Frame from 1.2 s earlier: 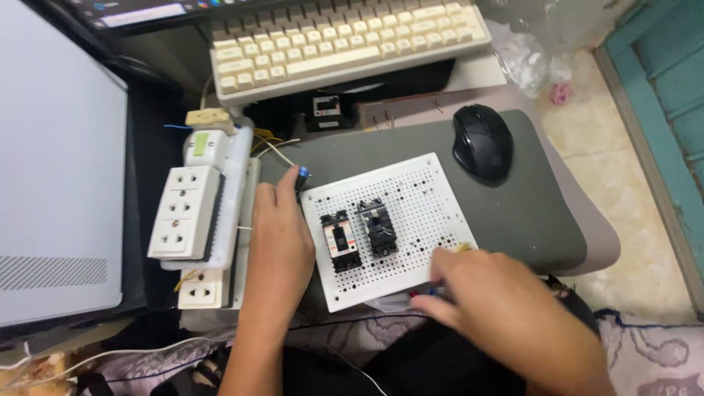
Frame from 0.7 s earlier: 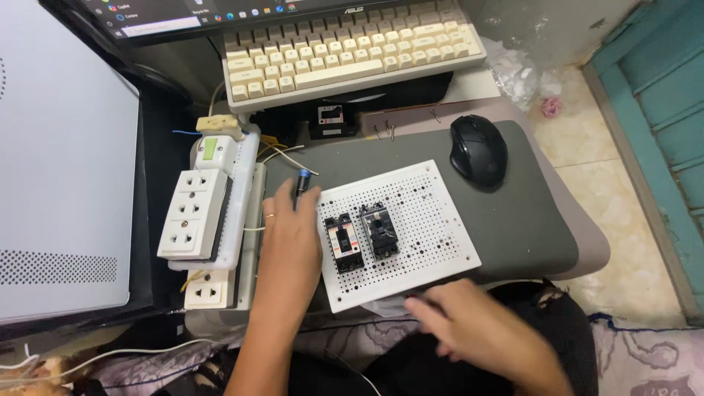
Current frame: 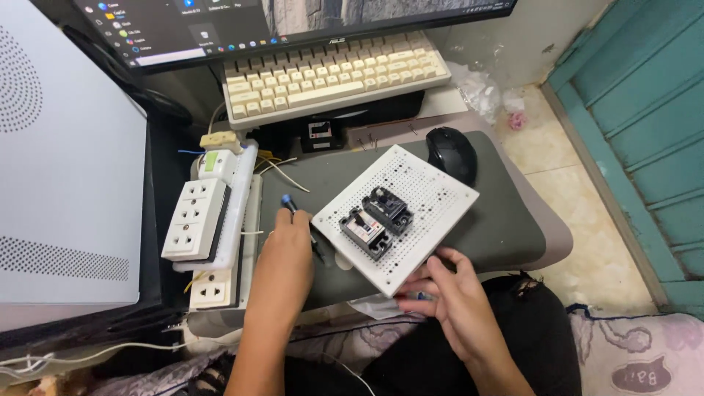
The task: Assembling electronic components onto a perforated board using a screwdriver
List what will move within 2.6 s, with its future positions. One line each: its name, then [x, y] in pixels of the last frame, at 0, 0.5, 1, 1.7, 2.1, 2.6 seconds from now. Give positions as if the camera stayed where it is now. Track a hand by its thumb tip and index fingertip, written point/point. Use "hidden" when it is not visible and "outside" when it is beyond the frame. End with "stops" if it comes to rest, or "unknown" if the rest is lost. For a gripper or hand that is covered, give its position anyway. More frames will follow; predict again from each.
white perforated board with two circuit breakers: [395, 218] [441, 197] [430, 195] [411, 171] [405, 170] [407, 166]
black screwdriver with blue cap: [307, 229] [329, 270] [359, 236] [357, 234] [365, 237] [370, 234]
left hand: [289, 248]/[306, 240] [327, 277]/[327, 268] [358, 243]/[362, 237] [358, 242]/[364, 233] [368, 240]/[376, 236] [372, 239]/[381, 233]
right hand: [432, 258]/[432, 252] [470, 220]/[468, 208] [450, 233]/[450, 195] [435, 220]/[436, 191] [435, 206]/[432, 188] [413, 217]/[430, 188]

